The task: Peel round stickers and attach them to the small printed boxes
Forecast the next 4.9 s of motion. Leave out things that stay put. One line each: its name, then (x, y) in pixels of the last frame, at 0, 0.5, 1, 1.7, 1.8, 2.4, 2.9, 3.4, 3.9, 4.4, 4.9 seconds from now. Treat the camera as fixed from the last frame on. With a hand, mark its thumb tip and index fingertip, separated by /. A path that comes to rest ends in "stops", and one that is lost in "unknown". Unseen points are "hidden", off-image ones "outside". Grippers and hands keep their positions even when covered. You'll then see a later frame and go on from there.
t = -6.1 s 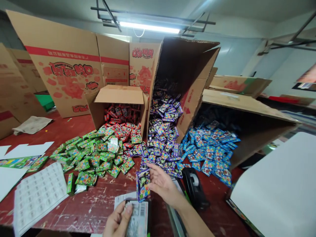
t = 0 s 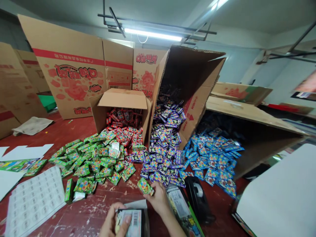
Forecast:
small printed candy box: hidden hidden (131, 229) outside outside outside outside outside outside stops
green candy packet: (146, 187) (148, 190) (134, 205) hidden hidden hidden hidden hidden hidden hidden hidden
right hand: (147, 195)/(151, 189) (144, 182)/(144, 179) (139, 214)/(134, 199) (137, 223)/(138, 223) (137, 223)/(138, 219) (140, 218)/(137, 214) (137, 222)/(135, 212) (132, 230)/(132, 223) (139, 223)/(138, 223) (143, 223)/(140, 224) (139, 235)/(139, 230)

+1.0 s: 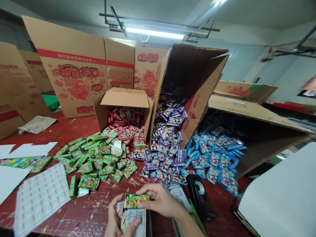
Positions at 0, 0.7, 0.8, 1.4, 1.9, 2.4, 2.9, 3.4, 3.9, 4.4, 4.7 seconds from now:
small printed candy box: (134, 223) outside outside (134, 236) outside outside outside outside outside outside outside
left hand: (139, 214)/(123, 194) (134, 218)/(129, 215) (131, 219)/(125, 206) (130, 227)/(123, 214) (130, 221)/(126, 218) (128, 214)/(127, 210) (134, 225)/(134, 225) (130, 219)/(134, 224) (130, 215)/(132, 222) (138, 221)/(137, 230) (139, 226)/(137, 213)
right hand: (141, 209)/(137, 195) (140, 218)/(140, 218) (140, 218)/(140, 215) (142, 214)/(139, 210) (140, 218)/(137, 208) (134, 224)/(134, 218) (141, 218)/(140, 218) (145, 218)/(142, 220) (141, 229)/(141, 225) (147, 221)/(144, 222) (148, 217)/(145, 218)

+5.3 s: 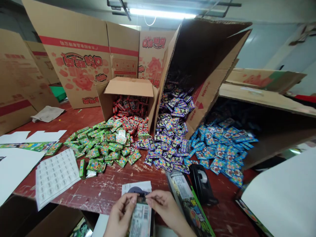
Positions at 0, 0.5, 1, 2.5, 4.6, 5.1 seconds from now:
small printed candy box: (140, 220) (140, 221) (139, 224) (124, 214) (153, 216) (149, 223)
clear round sticker: hidden hidden hidden hidden (156, 188) (152, 199)
left hand: (136, 199)/(138, 197) (136, 197)/(130, 197) (135, 197)/(129, 199) (122, 197)/(121, 198) unknown
right hand: (147, 200)/(146, 199) (150, 203)/(145, 200) (148, 209)/(144, 205) (130, 180)/(129, 180) (159, 187)/(161, 171) (163, 209)/(171, 197)

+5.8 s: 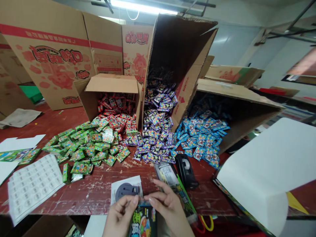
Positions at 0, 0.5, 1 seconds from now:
left hand: (138, 199)/(140, 203) (141, 199)/(141, 195) (148, 209)/(143, 205)
right hand: (151, 197)/(153, 182) (153, 206)/(155, 190) (156, 196)/(157, 199)

